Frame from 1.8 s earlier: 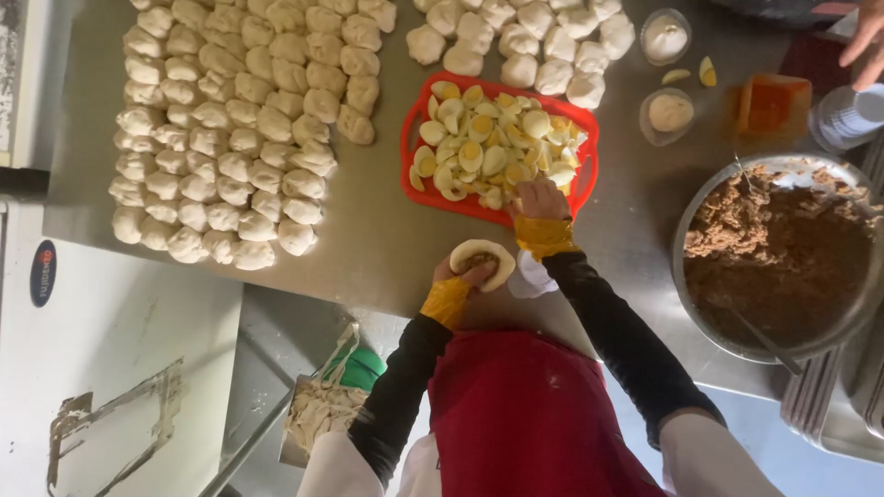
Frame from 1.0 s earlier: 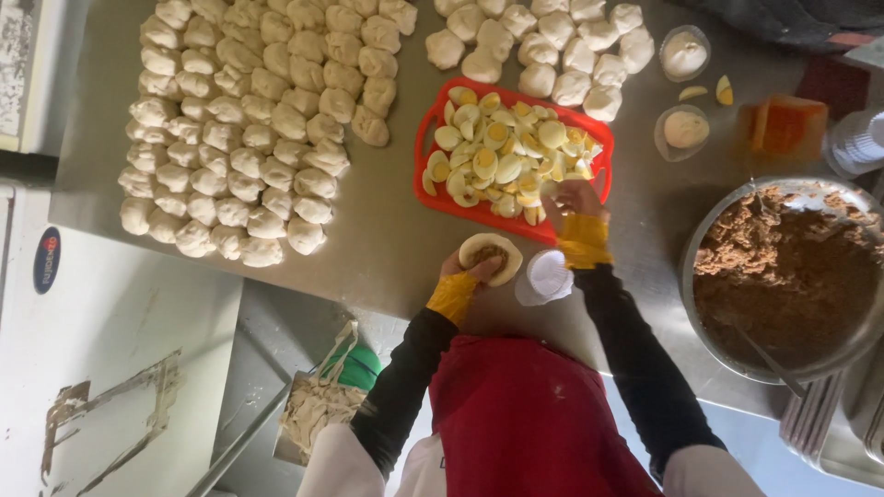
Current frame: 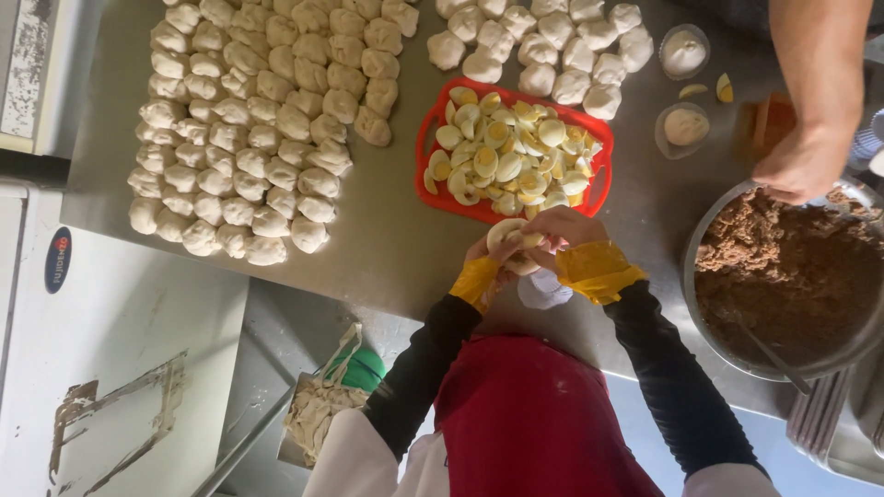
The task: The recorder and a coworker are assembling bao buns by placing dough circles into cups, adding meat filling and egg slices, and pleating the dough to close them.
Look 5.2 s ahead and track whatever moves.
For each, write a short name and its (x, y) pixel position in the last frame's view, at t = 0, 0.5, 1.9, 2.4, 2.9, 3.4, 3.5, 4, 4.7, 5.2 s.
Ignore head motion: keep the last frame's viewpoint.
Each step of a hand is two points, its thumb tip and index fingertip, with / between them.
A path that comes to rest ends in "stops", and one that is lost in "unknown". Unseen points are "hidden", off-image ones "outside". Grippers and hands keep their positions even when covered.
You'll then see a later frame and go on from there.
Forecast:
dough bun: (515, 246) (517, 245) (524, 245) (526, 242) (531, 251) (531, 251) (531, 251) (532, 258) (538, 230) (533, 232)
left hand: (513, 237)/(521, 226) (514, 234)/(521, 224) (527, 239)/(532, 227) (530, 246)/(533, 226) (539, 252)/(537, 237) (541, 254)/(542, 239) (538, 254)/(540, 236) (532, 269)/(544, 252) (536, 233)/(537, 208) (539, 242)/(542, 210)
right hand: (524, 252)/(522, 230) (537, 241)/(537, 226) (549, 248)/(554, 235) (551, 248)/(550, 235) (562, 258)/(564, 244) (557, 253)/(556, 235) (554, 255)/(557, 240) (547, 255)/(543, 248) (548, 251)/(560, 239) (550, 249)/(559, 232)

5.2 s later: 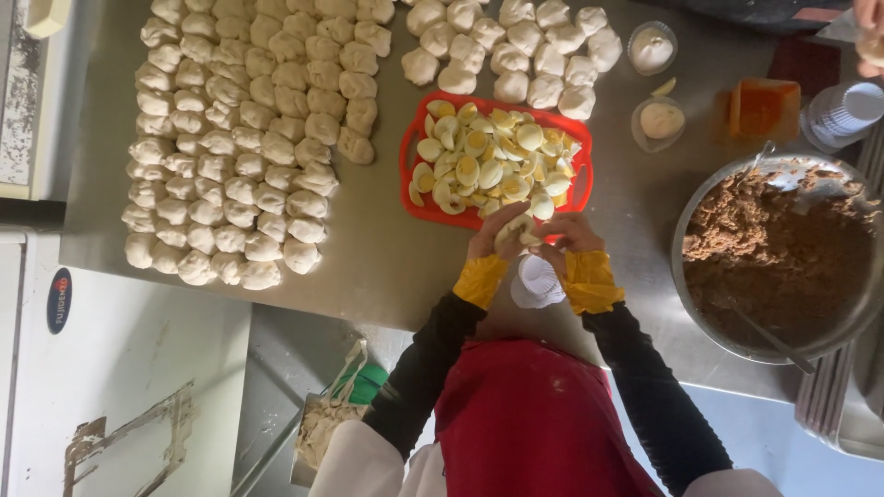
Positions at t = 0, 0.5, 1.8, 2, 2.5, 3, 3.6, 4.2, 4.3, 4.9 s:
dough bun: (517, 231) (522, 234) (538, 243) (535, 243) (528, 249) (540, 254) (538, 267) (584, 295) (582, 293) (629, 339)
stack of white paper cups: (537, 279) (537, 279) (537, 279) (537, 279) (537, 279) (537, 279) (537, 279) (545, 274) (543, 276) (586, 283)
left hand: (523, 240)/(523, 208) (539, 259)/(532, 200) (540, 273)/(540, 220) (506, 215)/(544, 228) (512, 201)/(541, 234) (513, 213)/(547, 228) (524, 238)/(536, 229) (544, 269)/(529, 247) (533, 262)/(532, 243) (562, 272)/(574, 270)
right hand: (536, 246)/(543, 228) (534, 251)/(537, 222) (556, 252)/(563, 241) (549, 254)/(551, 243) (540, 261)/(541, 252) (558, 265)/(565, 255) (545, 269)/(546, 252) (593, 301)/(596, 284) (590, 301)/(596, 283) (635, 344)/(642, 328)

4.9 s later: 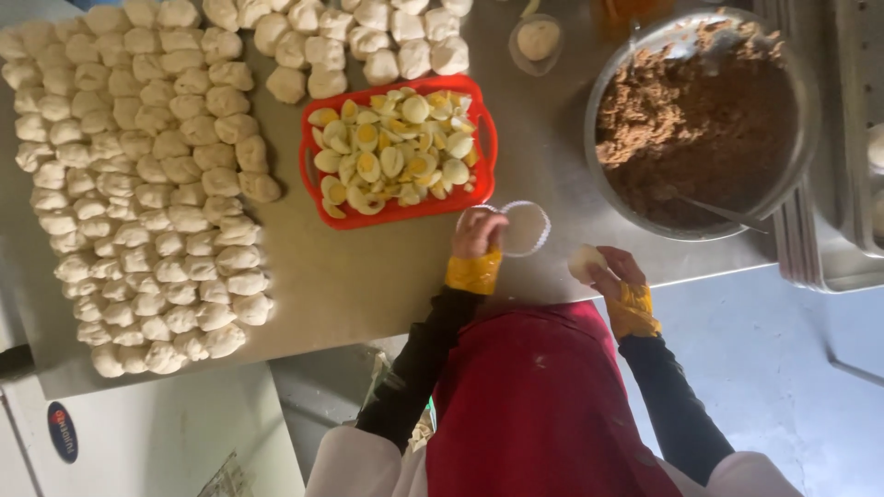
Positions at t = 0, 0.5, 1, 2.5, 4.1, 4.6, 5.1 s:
dough bun: (587, 264) (652, 284) (676, 275) (554, 220) outside hidden hidden
dough bun: (253, 308) (253, 308) (253, 308) (253, 308) (253, 308) (253, 308) (225, 292)
white paper cup: (478, 225) (564, 236) hidden (552, 226) stops
stack of white paper cups: (522, 228) (467, 216) stops
left hand: (496, 227)/(503, 220) (567, 241)/(564, 221) (603, 250)/(574, 198) (480, 235)/(493, 212) (565, 191)/(557, 177) (431, 247)/(419, 238) (259, 270)/(213, 281)
right hand: (593, 266)/(598, 248) (657, 289)/(659, 269) (678, 277)/(679, 258) (556, 236)/(570, 208) outside unknown

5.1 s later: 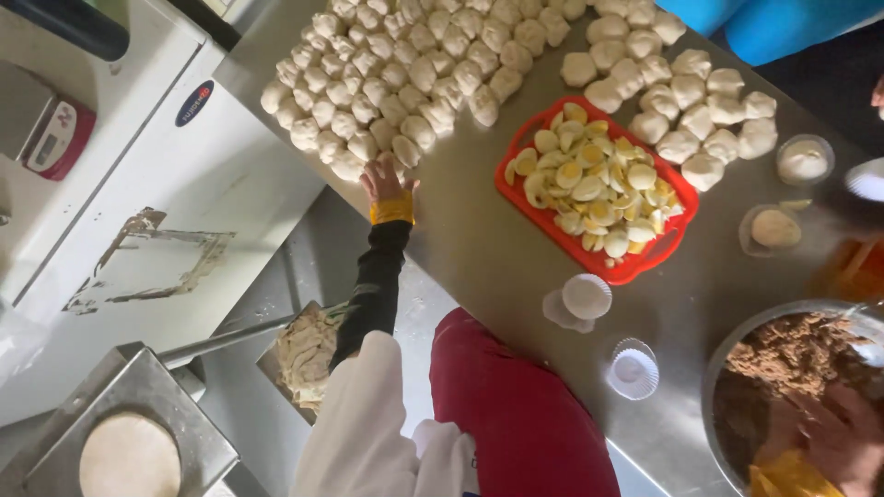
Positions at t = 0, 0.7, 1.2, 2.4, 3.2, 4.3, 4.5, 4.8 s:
dough bun: (388, 170) (562, 276) (716, 403) (643, 374) (788, 477) outside (760, 461) (729, 435)
metal spoon: outside outside outside outside outside outside (750, 474) (747, 454)
left hand: (413, 180)/(387, 155) (527, 280)/(540, 275) (649, 363)/(660, 350) (607, 363)/(625, 344) (680, 422)/(697, 413) (704, 413)/(702, 409) (671, 399)/(670, 385) (643, 393)/(645, 372)

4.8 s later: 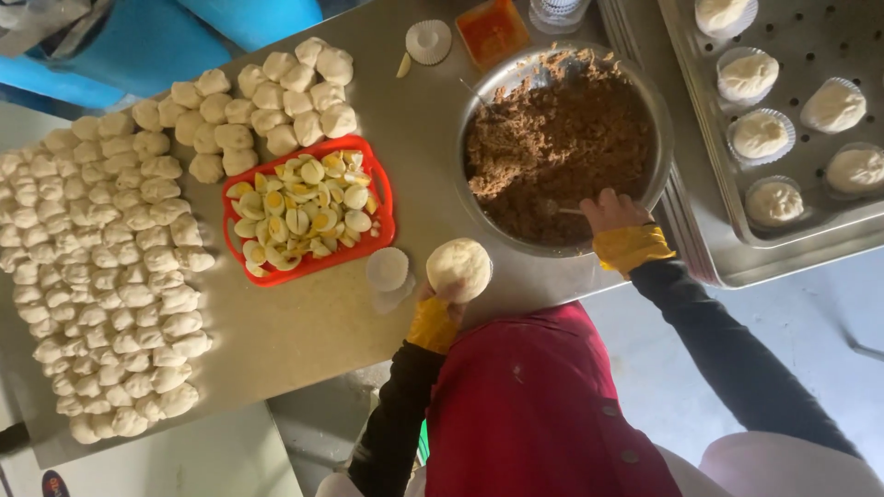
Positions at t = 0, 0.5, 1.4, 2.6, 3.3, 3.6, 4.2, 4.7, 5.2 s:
dough bun: (459, 269) (441, 269) (463, 241) (505, 194) (465, 224) (461, 223) (482, 217) (461, 225) (381, 300)
metal spoon: (569, 211) (564, 214) (555, 221) (568, 180) (541, 225) (553, 225) (527, 209) (558, 214) (568, 244)
left hand: (461, 277)/(457, 258) (447, 282)/(439, 255) (468, 252)/(461, 229) (493, 189)/(497, 174) (458, 214)/(463, 203) (457, 215)/(458, 205) (476, 208)/(479, 195) (460, 220)/(466, 202) (384, 295)/(383, 279)
right hand: (598, 226)/(590, 210) (581, 267)/(570, 248) (581, 229)/(568, 222) (594, 215)/(590, 202) (564, 244)/(553, 224) (582, 226)/(573, 221) (558, 226)/(547, 213) (585, 237)/(574, 222) (436, 249)/(428, 237)

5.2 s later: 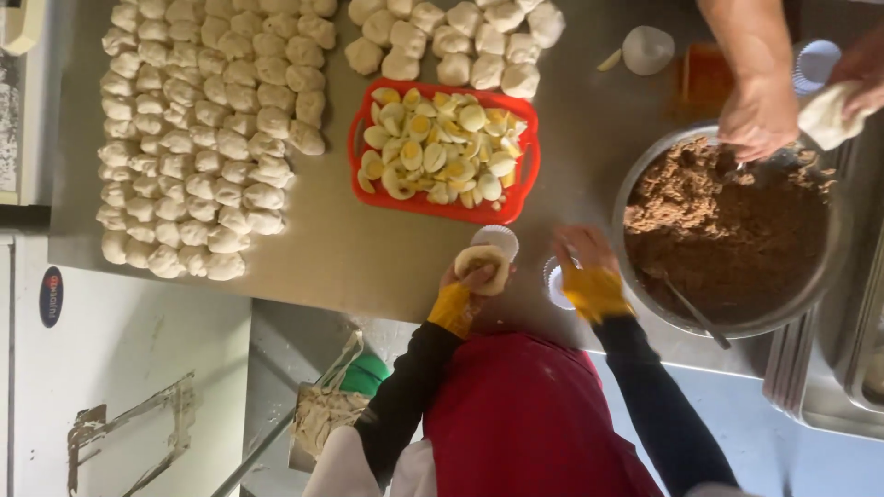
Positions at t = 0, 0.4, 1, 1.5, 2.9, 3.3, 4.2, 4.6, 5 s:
dough bun: (482, 269) (425, 260) (434, 236) (434, 241) (467, 216) (472, 217) (489, 230) (494, 236) (496, 234)
boiled egg slice: hidden hidden hidden (517, 165) hidden (483, 218) (492, 223) hidden hidden
left hand: (490, 267)/(491, 250) (428, 257)/(430, 236) (436, 236)/(438, 217) (435, 240)/(438, 220) (474, 212)/(480, 197) (475, 213)/(483, 198) (485, 230)/(501, 214) (495, 234)/(502, 216) (499, 234)/(507, 215)
right hand: (561, 248)/(559, 233) (505, 182)/(516, 151) (502, 179)/(511, 158) (502, 180)/(513, 154) (477, 219)/(472, 205) (490, 216)/(492, 199) (520, 232)/(515, 211) (522, 239)/(520, 220) (524, 235)/(525, 214)

